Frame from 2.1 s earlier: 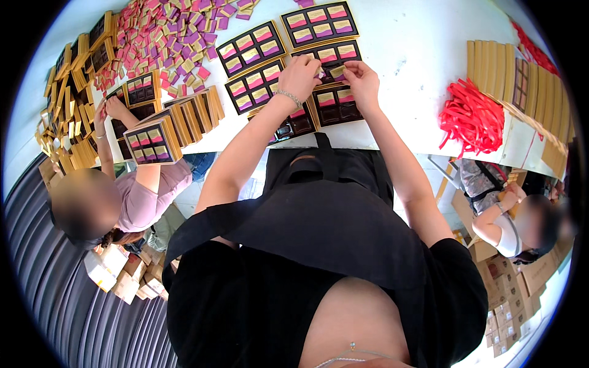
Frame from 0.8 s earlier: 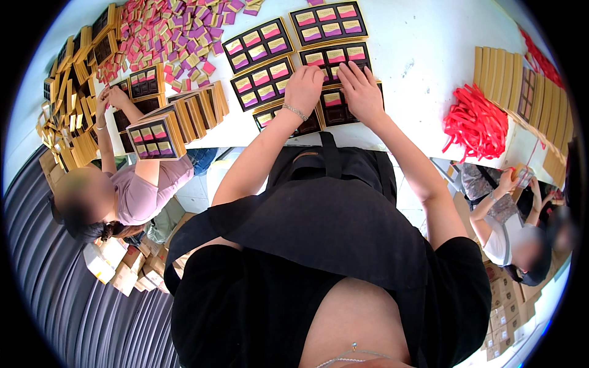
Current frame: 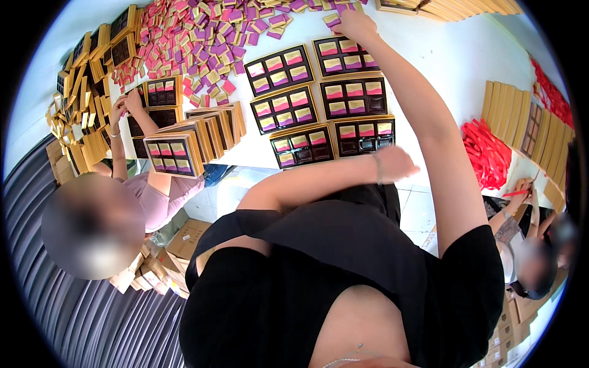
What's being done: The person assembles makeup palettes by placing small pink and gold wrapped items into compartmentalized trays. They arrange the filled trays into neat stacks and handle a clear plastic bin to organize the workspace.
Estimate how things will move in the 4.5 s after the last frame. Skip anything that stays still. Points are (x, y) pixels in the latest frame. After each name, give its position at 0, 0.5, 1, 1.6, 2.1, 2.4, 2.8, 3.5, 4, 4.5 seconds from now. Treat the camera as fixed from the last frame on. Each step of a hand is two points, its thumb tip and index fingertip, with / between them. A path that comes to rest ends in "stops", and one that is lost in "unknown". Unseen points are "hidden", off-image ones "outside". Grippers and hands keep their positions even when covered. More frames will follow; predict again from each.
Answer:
purple and gold packet: (335, 25) (368, 32) (386, 133) (366, 139) (367, 144) stops
purple and gold packet: hidden hidden hidden hidden hidden hidden (286, 18) (307, 153) hidden hidden
purple and gold packet: hidden hidden hidden hidden hidden hidden (342, 12) (350, 135) (331, 147) (321, 151)
left hand: (408, 182)/(408, 171) (342, 27)/(328, 16) (348, 153)/(346, 139) (343, 164)/(352, 144) (334, 116)/(332, 91) (280, 26)/(276, 16) (284, 26)/(281, 20) (301, 149)/(302, 143) (306, 165)/(307, 149) (320, 152)/(316, 145)
right hand: (339, 28)/(343, 25) (370, 31)/(369, 28) (391, 141)/(389, 135) (372, 146)/(371, 135) (359, 169)/(362, 142) (361, 46)/(365, 36) (341, 18)/(347, 8) (352, 130)/(343, 122) (337, 145)/(333, 140) (328, 143)/(327, 141)

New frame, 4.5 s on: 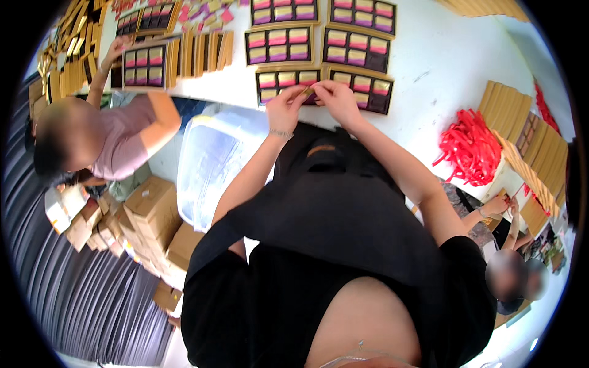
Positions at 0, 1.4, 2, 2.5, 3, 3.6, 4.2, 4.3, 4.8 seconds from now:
black and gold six-slot tray: (284, 9) (284, 9) (284, 9) (284, 9) (284, 9) (284, 9) (291, 6) (294, 8) (313, 7)
black and gold six-slot tray: (363, 14) (363, 14) (363, 14) (363, 14) (363, 14) (363, 14) (369, 17) (372, 20) (394, 18)
black and gold six-slot tray: (279, 45) (279, 45) (279, 45) (279, 45) (281, 43) (284, 47) (294, 50) (293, 52) (323, 49)
black and gold six-slot tray: (356, 50) (356, 50) (356, 50) (356, 50) (356, 50) (354, 54) (368, 55) (369, 58) (399, 59)
left hand: (306, 97)/(303, 89) outside outside (306, 80)/(294, 51) (281, 55)/(263, 33) (285, 54)/(266, 29) (280, 55)/(258, 32) (274, 68)/(251, 48) (310, 63)/(293, 45)
right hand: (316, 88)/(316, 87) (384, 82)/(374, 66) outside (379, 102)/(379, 98) (352, 110)/(375, 86) (339, 82)/(358, 54) (300, 46)/(296, 17) (304, 45)/(300, 17) (331, 42)/(322, 15)

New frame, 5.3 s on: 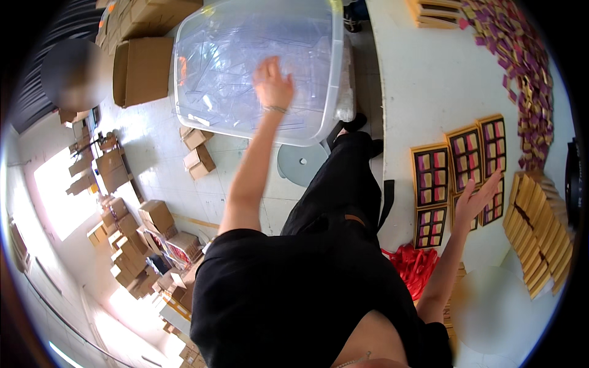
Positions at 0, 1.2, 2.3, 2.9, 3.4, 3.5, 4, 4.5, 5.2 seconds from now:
black and gold six-slot tray: (431, 176) (431, 176) (429, 202) (427, 204) (426, 207) stops
clear plastic lid: hidden (443, 193) (425, 197) (422, 199) (420, 201) (421, 201) (419, 200) stops
left hand: (290, 75)/(276, 56) (460, 83)/(461, 86) (416, 176)/(423, 161) (414, 177)/(421, 164) (417, 173)/(421, 162) (418, 175)/(421, 164) (393, 175)/(435, 170) (395, 173)/(440, 170) (393, 172)/(441, 169)
right hand: (473, 177)/(497, 169) (425, 210)/(465, 201) (406, 206)/(437, 192) (402, 208)/(433, 193) (400, 206)/(432, 193) (401, 207)/(433, 194) (399, 207)/(430, 194) (399, 208)/(429, 195) (396, 208)/(427, 197)

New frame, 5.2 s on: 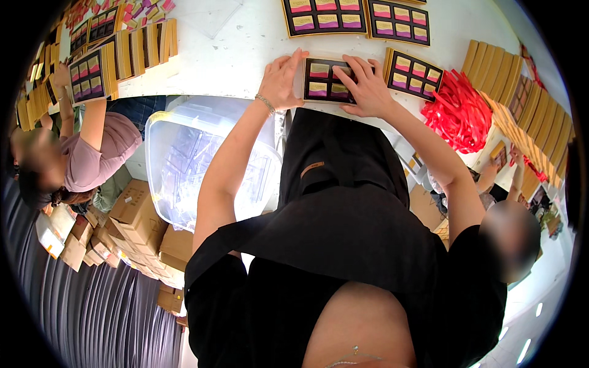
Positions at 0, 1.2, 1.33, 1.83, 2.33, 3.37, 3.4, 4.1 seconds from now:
black and gold six-slot tray: (339, 82) (331, 97) stops
black and gold six-slot tray: (415, 75) (415, 75) (415, 75) (405, 78) (405, 79) (402, 81) (406, 82) (407, 83)
clear plastic lid: (339, 81) (426, 181) (447, 134) (450, 116) (406, 78) (403, 80) (407, 81) (408, 83)
left hand: (302, 99)/(301, 48) (418, 152)/(427, 139) (401, 106)/(413, 78) (374, 81)/(395, 44) (373, 83)/(392, 39) (383, 74)/(383, 47) (384, 73)/(385, 47) (236, 162)/(207, 161)
right hand: (344, 106)/(335, 69) (456, 229)/(408, 144) (465, 171)/(427, 113) (450, 122)/(455, 97) (402, 100)/(416, 64) (423, 89)/(433, 79) (434, 89)/(440, 84) (331, 117)/(321, 85)

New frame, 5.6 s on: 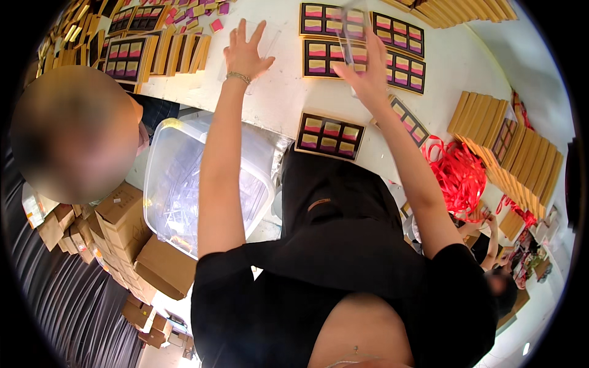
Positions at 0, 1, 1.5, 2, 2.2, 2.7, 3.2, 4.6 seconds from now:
black and gold six-slot tray: (333, 59) (327, 80) (325, 78) (326, 76) (331, 80) (333, 88) stops
clear plastic lid: (352, 39) (325, 78) (322, 78) (322, 77) (327, 80) (333, 94) stops
clear plastic lid: hidden hidden hidden hidden hidden hidden (265, 44) (336, 25)
left hand: (271, 57)/(255, 23) (305, 101)/(286, 53) (309, 99)/(290, 54) (207, 153)/(193, 145) (212, 164)/(194, 147) (169, 179)/(160, 173) (251, 11)/(246, 11) (297, 51)/(292, 3)
right hand: (333, 65)/(366, 27) (337, 102)/(317, 68) (339, 100)/(317, 67) (337, 98)/(318, 66) (344, 102)/(325, 68) (325, 126)/(314, 80) (296, 52)/(272, 9) (341, 48)/(329, 13)

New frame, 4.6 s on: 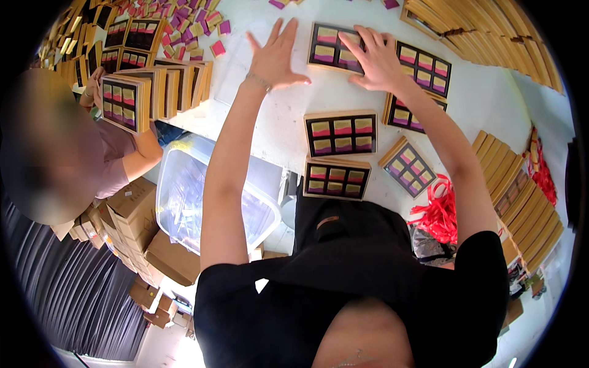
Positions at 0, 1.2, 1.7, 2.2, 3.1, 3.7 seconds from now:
black and gold six-slot tray: (348, 50) (334, 145) stops
black and gold six-slot tray: (423, 69) (423, 69) (423, 69) (420, 61) (412, 57) (411, 59)
clear plastic lid: (348, 49) (334, 145) stops
clear plastic lid: hidden (250, 38) (431, 75) (420, 61) (412, 57) (412, 59)
left hand: (303, 79)/(296, 23) (268, 26)/(242, 14) (392, 75)/(390, 28) (385, 72)/(397, 23) (378, 65)/(388, 20) (379, 65)/(391, 24)
right hand: (353, 75)/(340, 36) (343, 171)/(322, 132) (432, 104)/(460, 63) (415, 89)/(434, 48) (405, 79)/(417, 40) (403, 79)/(417, 41)

